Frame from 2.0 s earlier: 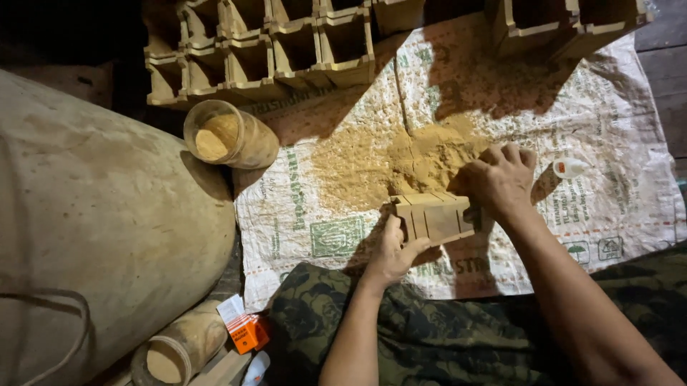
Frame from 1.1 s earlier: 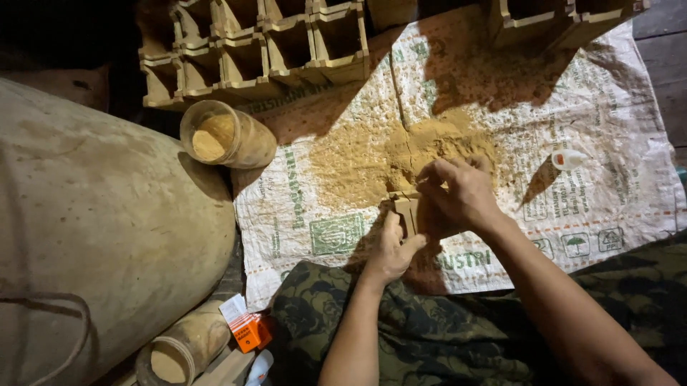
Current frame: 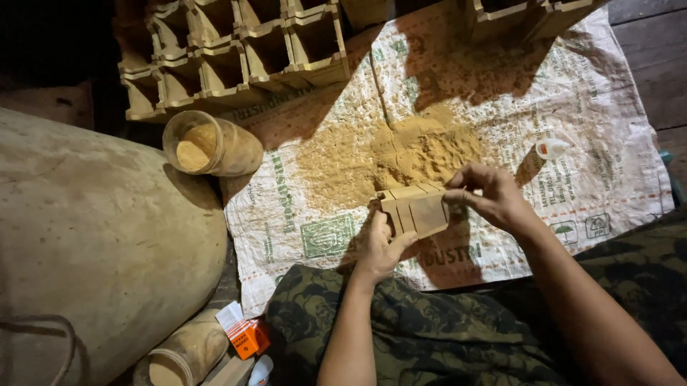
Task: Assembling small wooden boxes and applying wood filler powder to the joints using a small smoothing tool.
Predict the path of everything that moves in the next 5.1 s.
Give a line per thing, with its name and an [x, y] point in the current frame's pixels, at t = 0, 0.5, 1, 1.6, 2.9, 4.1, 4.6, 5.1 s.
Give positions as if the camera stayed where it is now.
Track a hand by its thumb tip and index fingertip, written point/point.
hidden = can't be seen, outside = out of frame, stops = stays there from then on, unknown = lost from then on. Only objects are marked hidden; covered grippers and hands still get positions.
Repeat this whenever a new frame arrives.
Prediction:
right hand: [450, 198]/[452, 184] [448, 185]/[447, 167] [462, 176]/[464, 176] [428, 197]/[429, 189] [415, 200]/[412, 182] [431, 195]/[426, 167] [399, 199]/[390, 176] [444, 171]/[448, 166]

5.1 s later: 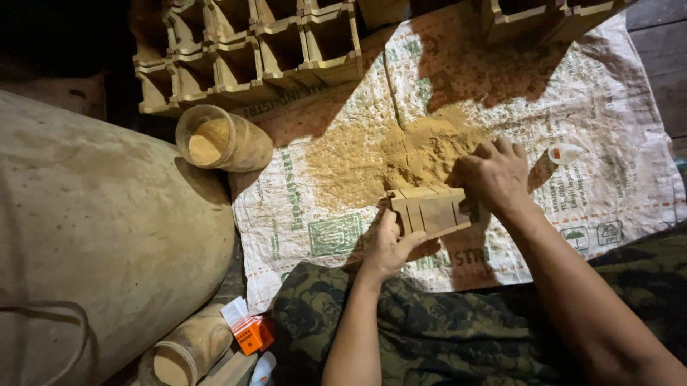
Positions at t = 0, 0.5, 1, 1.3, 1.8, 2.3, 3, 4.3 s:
small white glue bottle: [564, 153] [564, 153] [564, 153] [564, 153] [488, 234] [462, 237] [463, 246] [463, 247]
left hand: [415, 239]/[406, 211] [413, 238]/[404, 212] [419, 235]/[406, 215] [420, 232]/[400, 219] [433, 238]/[414, 219] [436, 230]/[416, 211] [423, 226]/[401, 216] [440, 236]/[419, 211]
right hand: [456, 172]/[460, 167] [430, 194]/[431, 191] [468, 166]/[474, 177] [558, 153]/[599, 146] [478, 245]/[484, 224] [466, 257]/[470, 236] [461, 263]/[460, 242] [461, 261]/[460, 240]

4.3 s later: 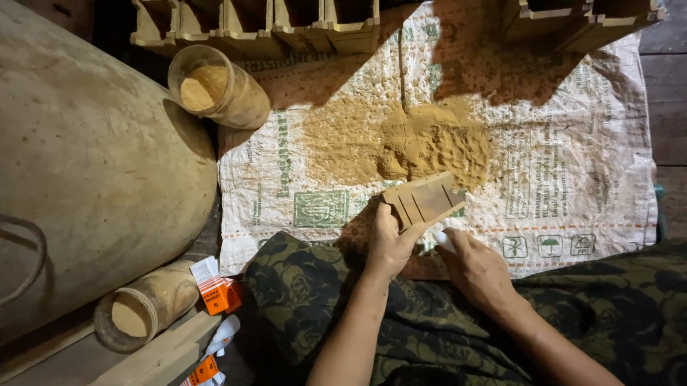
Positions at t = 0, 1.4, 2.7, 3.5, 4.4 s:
small white glue bottle: [444, 240] [444, 219] [411, 219] stops
left hand: [424, 226]/[407, 198] [373, 202]/[385, 202] [359, 194]/[405, 185] [361, 191]/[406, 194] [369, 200]/[402, 210]
right hand: [440, 253]/[443, 233] [443, 228]/[448, 213] [419, 221]/[415, 214] stops

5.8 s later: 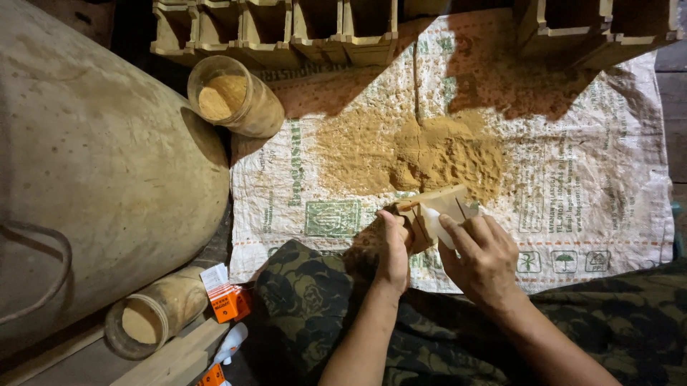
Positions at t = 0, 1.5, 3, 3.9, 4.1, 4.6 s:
small slotted wooden box: [436, 214] [431, 218] [431, 219] [426, 212] [376, 182] [370, 190]
small white glue bottle: [440, 227] [462, 221] [478, 216] [536, 171] [540, 171] [535, 169]
left hand: [381, 208]/[414, 221] [381, 216]/[397, 216] [379, 217]/[401, 222] [430, 243]/[411, 211] [388, 221]/[372, 201] [385, 217]/[358, 193]
right hand: [447, 232]/[442, 224] [468, 225]/[465, 218] [479, 220]/[482, 213] [529, 191]/[550, 170] [535, 199]/[559, 168] [555, 195]/[569, 175]

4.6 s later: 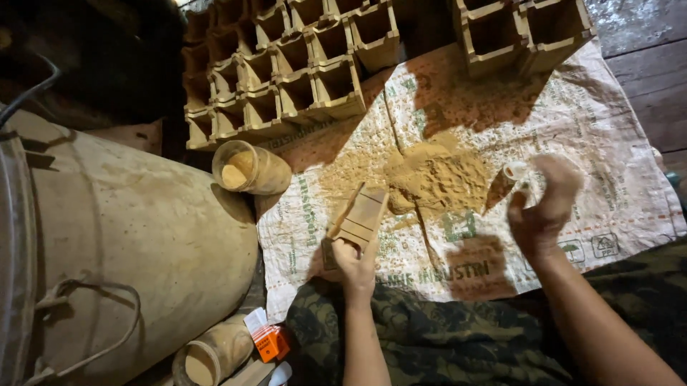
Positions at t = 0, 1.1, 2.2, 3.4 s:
small slotted wooden box: [362, 218] [403, 232] [401, 231] [403, 226]
left hand: [378, 239]/[353, 223] [389, 251]/[386, 251] [401, 246]/[388, 249] [409, 238]/[378, 251]
right hand: [526, 189]/[526, 169] [432, 206]/[427, 226] [433, 219]/[431, 210] [428, 220]/[435, 210]

